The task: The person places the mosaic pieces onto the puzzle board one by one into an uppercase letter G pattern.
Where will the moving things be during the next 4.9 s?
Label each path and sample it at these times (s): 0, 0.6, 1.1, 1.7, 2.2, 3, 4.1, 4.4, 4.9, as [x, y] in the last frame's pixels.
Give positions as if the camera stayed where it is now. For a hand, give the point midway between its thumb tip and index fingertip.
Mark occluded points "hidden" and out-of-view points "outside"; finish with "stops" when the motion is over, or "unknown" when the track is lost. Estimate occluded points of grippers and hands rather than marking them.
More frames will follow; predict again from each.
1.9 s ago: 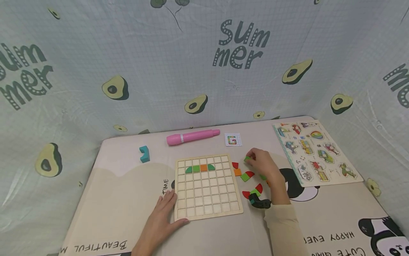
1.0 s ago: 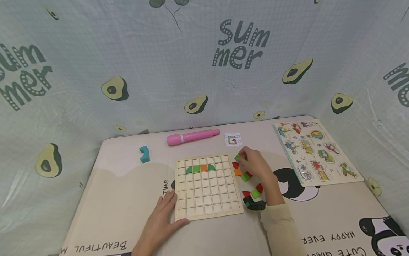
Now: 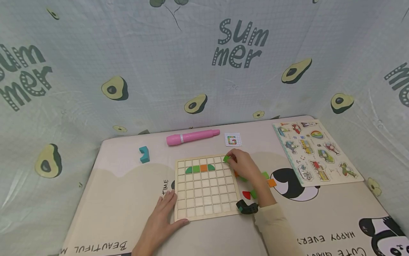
green square tile: [227, 159] [211, 165] [195, 171] [188, 178] stops
right hand: [224, 159] [209, 165] [194, 171] [186, 176] [187, 178] [206, 172] [232, 173] stops

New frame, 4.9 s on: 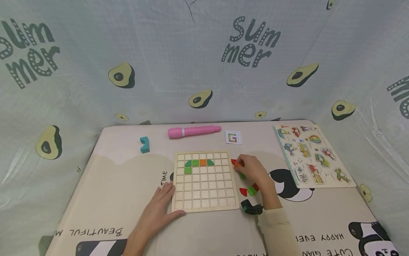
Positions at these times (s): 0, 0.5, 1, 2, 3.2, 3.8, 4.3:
orange square tile: [238, 165] [221, 161] [200, 171] [187, 179] stops
right hand: [232, 167] [218, 161] [197, 170] [186, 178] [189, 176] [204, 171] [222, 170]

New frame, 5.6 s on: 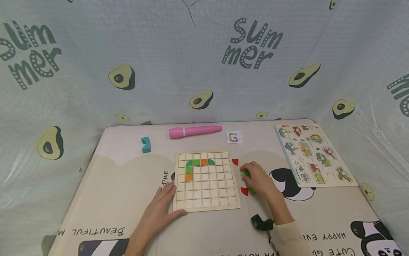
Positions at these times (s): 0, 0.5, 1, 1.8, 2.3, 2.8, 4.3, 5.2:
green square tile: [244, 174] [241, 174] [230, 167] [207, 174] [195, 184] [190, 186] stops
right hand: [239, 174] [236, 176] [226, 169] [205, 175] [193, 183] [188, 185] [199, 173] [224, 160]

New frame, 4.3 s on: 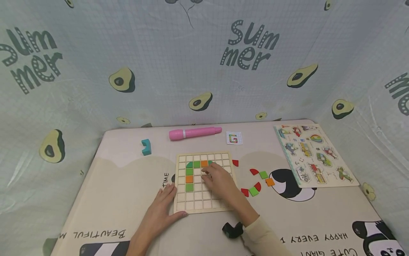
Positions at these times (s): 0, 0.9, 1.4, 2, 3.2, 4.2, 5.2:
red quarter-circle tile: [235, 163] hidden hidden [235, 164] [226, 162] [196, 183] [190, 195]
right hand: [199, 174] [224, 161] [227, 162] [231, 163] [222, 164] [194, 184] [188, 195]

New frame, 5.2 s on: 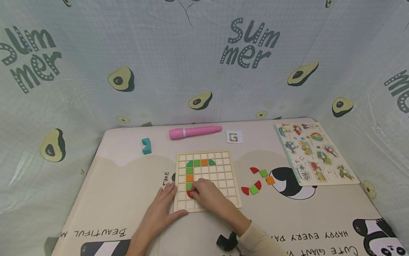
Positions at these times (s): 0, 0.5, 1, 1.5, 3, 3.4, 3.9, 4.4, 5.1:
green square tile: [264, 174] [264, 174] [264, 174] [264, 174] [264, 174] [264, 173] [264, 172] [264, 170] [254, 167]
right hand: [188, 194] [186, 195] [191, 188] [201, 178] [255, 169] [260, 172] [261, 171] [261, 170] [250, 167]

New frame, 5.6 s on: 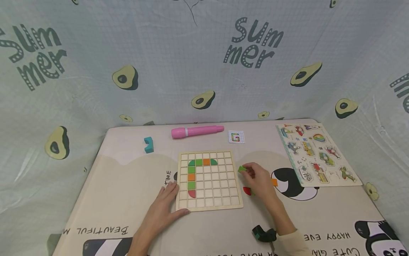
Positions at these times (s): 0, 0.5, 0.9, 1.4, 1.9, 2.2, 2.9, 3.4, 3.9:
green square tile: [242, 169] [227, 176] [213, 184] [203, 191] [199, 194] stops
right hand: [239, 170] [224, 177] [211, 184] [202, 190] [198, 193] [198, 193] [205, 187] [218, 180] [240, 176]

